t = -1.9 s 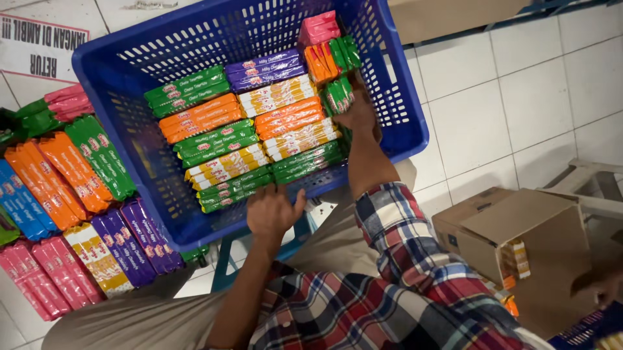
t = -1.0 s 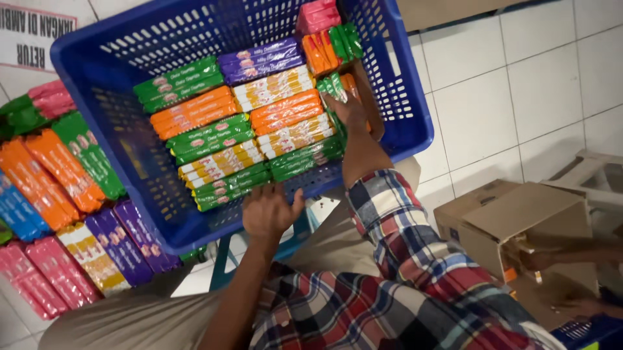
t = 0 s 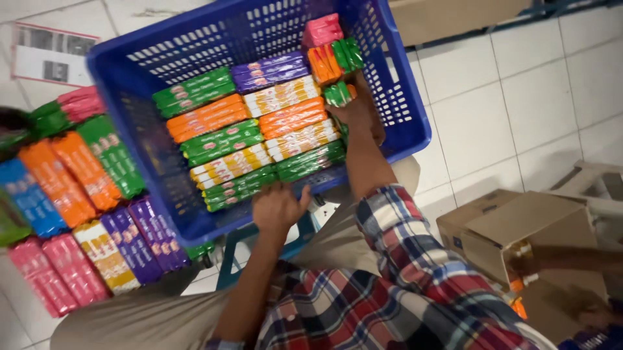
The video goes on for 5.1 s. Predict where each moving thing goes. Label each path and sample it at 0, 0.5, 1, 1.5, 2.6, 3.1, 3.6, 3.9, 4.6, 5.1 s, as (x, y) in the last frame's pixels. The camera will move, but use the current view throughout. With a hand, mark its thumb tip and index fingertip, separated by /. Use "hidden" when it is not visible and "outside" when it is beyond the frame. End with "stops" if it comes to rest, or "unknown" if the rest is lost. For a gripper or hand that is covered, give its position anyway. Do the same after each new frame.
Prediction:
dark green wafer pack bundle: (342, 107) (348, 125) stops
lime green wafer pack bundle: (10, 224) (10, 224) (10, 224) outside (201, 223) (247, 164) (244, 191) (242, 193) (240, 204) (241, 203)
green Tango wafer pack bundle: (200, 251) (200, 251) (200, 251) (200, 251) (200, 251) (200, 251) (200, 251) (200, 251) (181, 223) (187, 230)
left hand: (308, 189)/(288, 188) (289, 223)/(284, 214) (49, 251)/(39, 250) outside (163, 222)/(197, 213) (197, 236)/(186, 218) (200, 234)/(188, 217) (185, 258)/(188, 245) (198, 233)/(177, 222) (201, 234)/(175, 225)
right hand: (335, 119)/(349, 101) (227, 194)/(221, 185) (165, 239)/(171, 225) (176, 236)/(180, 220) (211, 236)/(163, 257) (247, 194)/(223, 161) (236, 210)/(224, 192) (230, 212)/(220, 187) (216, 229)/(216, 216) (212, 232)/(211, 220)

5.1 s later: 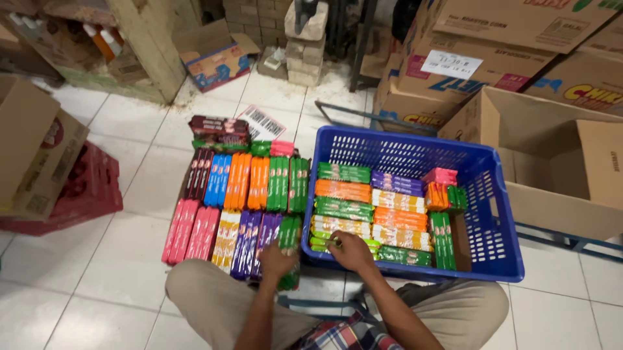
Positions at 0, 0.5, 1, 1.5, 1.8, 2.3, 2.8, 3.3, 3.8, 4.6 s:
green Tango wafer pack bundle: (288, 250) (284, 227) (370, 188) (344, 223) stops
purple wafer pack bundle: (267, 241) (267, 241) (267, 241) (267, 241) (267, 241) (267, 241) (268, 242) (265, 243) (303, 233) (413, 203)
left hand: (300, 256)/(283, 241) (278, 248)/(269, 224) (325, 241)/(324, 219) (321, 245)/(316, 218) (323, 243)/(321, 222) (279, 244)/(267, 231) (278, 255)/(265, 234) (277, 246)/(259, 228) (290, 230)/(288, 217) (347, 244)/(339, 237)
right hand: (328, 247)/(330, 240) (327, 231)/(326, 218) (364, 200)/(391, 167) (340, 237)/(333, 211) (333, 240)/(330, 215) (324, 240)/(320, 224) (310, 254)/(318, 250) (309, 251)/(317, 247) (326, 241)/(330, 210) (407, 226)/(429, 200)

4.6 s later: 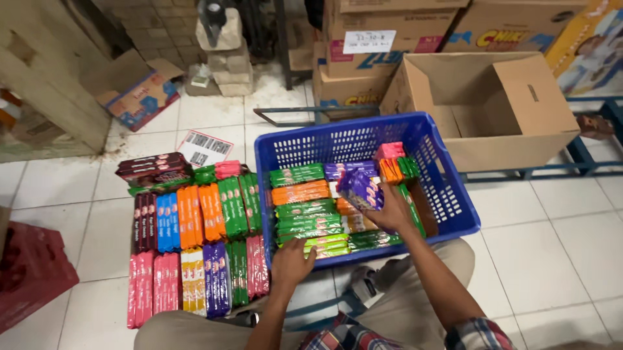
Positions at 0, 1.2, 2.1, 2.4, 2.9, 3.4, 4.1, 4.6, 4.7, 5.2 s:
purple wafer pack bundle: (361, 191) (324, 202) (312, 200) stops
purple wafer pack bundle: (217, 279) (217, 279) (217, 279) (215, 272) (268, 240) (326, 215) stops
yellow and white wafer pack bundle: (194, 282) (194, 282) (194, 282) (194, 282) (194, 282) (194, 282) (194, 282) (184, 273) (188, 274) (183, 271)
left hand: (314, 248)/(305, 243) (309, 253)/(298, 249) (223, 280)/(205, 267) (232, 277)/(203, 271) (266, 253)/(249, 233) (281, 250)/(280, 242) (211, 287)/(185, 281) (189, 290)/(173, 279) (196, 291)/(175, 279) (201, 286)/(169, 279)
right hand: (365, 212)/(378, 181) (317, 212)/(317, 193) (267, 263)/(280, 263) (268, 266)/(277, 262) (278, 243)/(286, 204) (321, 216)/(337, 193) (249, 268)/(245, 259) (246, 268)/(249, 266) (246, 269)/(249, 267) (242, 278)/(244, 265)

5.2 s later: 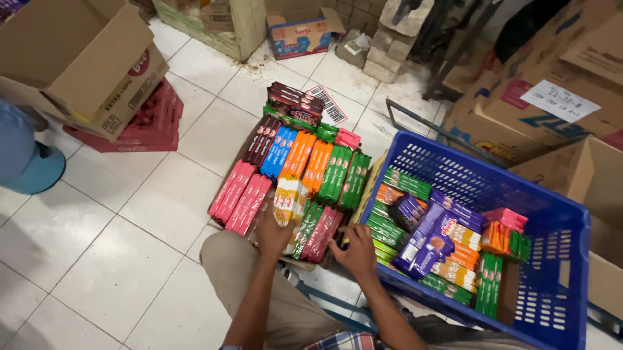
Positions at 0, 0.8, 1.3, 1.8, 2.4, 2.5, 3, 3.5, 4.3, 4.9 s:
yellow and white wafer pack bundle: (288, 201) (481, 242) (465, 260) (462, 261) (462, 261) (462, 261) (462, 261) (462, 261) (462, 261) hidden
pink Tango wafer pack bundle: (248, 204) (248, 204) (248, 204) (248, 204) (248, 204) (248, 204) (251, 196) (251, 196) (423, 236) (461, 251)
left hand: (293, 222)/(272, 200) (387, 256)/(381, 256) (391, 255)/(385, 256) (379, 248)/(383, 242) (262, 204)/(240, 188) (265, 208)/(244, 191) (255, 206)/(243, 191) (263, 205)/(241, 192) (397, 232)/(393, 222) (385, 253)/(379, 248)
right hand: (330, 240)/(340, 231) (479, 242)/(508, 240) (450, 256)/(480, 249) (412, 241)/(424, 222) (339, 239)/(348, 227) (338, 237)/(348, 227) (335, 236)/(346, 226) (334, 233)/(345, 224) (426, 244)/(446, 223) (464, 251)/(484, 245)

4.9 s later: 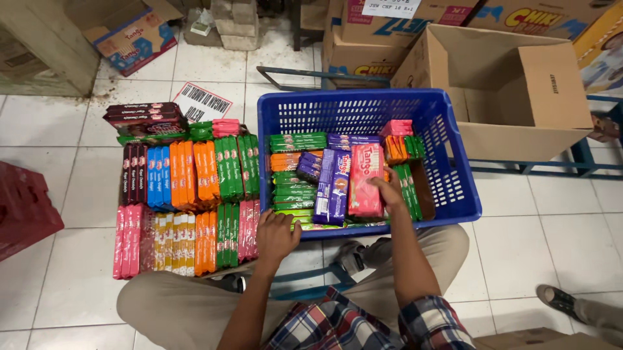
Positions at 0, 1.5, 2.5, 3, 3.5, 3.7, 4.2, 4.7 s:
pink Tango wafer pack bundle: (128, 241) (129, 234) (150, 218) (334, 179) (416, 165) (396, 171) (388, 171) (389, 172)
left hand: (298, 222)/(292, 221) (147, 237)/(103, 229) (149, 225)/(127, 222) (295, 207)/(290, 192) (292, 216)/(289, 215) (292, 217)/(289, 215) (293, 217)/(290, 215) (278, 216)/(280, 212)
right hand: (366, 180)/(382, 165) (240, 227)/(246, 217) (230, 228)/(233, 209) (338, 187)/(353, 159) (408, 172)/(432, 149) (391, 178)/(405, 154) (379, 188)/(387, 165) (294, 211)/(288, 201)

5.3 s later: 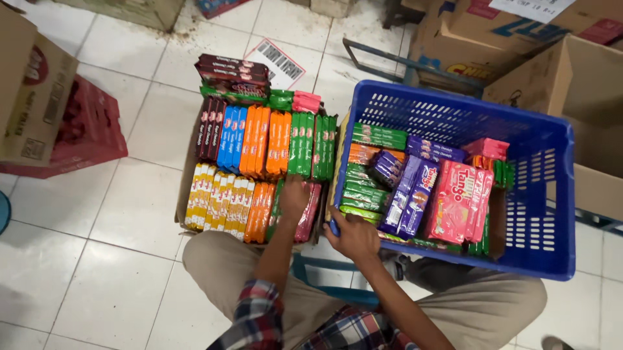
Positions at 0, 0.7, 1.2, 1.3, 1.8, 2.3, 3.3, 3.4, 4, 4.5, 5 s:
green Tango wafer pack bundle: (301, 145) (299, 151) (292, 194) (293, 194) (294, 204) (441, 210) (506, 196) (510, 197) (504, 205) stops
left hand: (307, 186)/(302, 183) (289, 189)/(289, 186) (310, 216)/(278, 187) (305, 208)/(281, 182) (297, 215)/(274, 194) (379, 232)/(380, 217) (380, 231)/(367, 231) (380, 232)/(367, 230) (332, 214)/(337, 214) (290, 160)/(274, 140) (289, 159)/(273, 133)
right hand: (325, 225)/(331, 208) (325, 225)/(329, 207) (326, 225)/(329, 207) (325, 225)/(330, 208) (323, 236)/(335, 200) (450, 227)/(468, 200) (488, 213)/(512, 190) (496, 208)/(511, 194) (357, 226)/(361, 223) (353, 224)/(365, 222) (354, 224)/(366, 220)

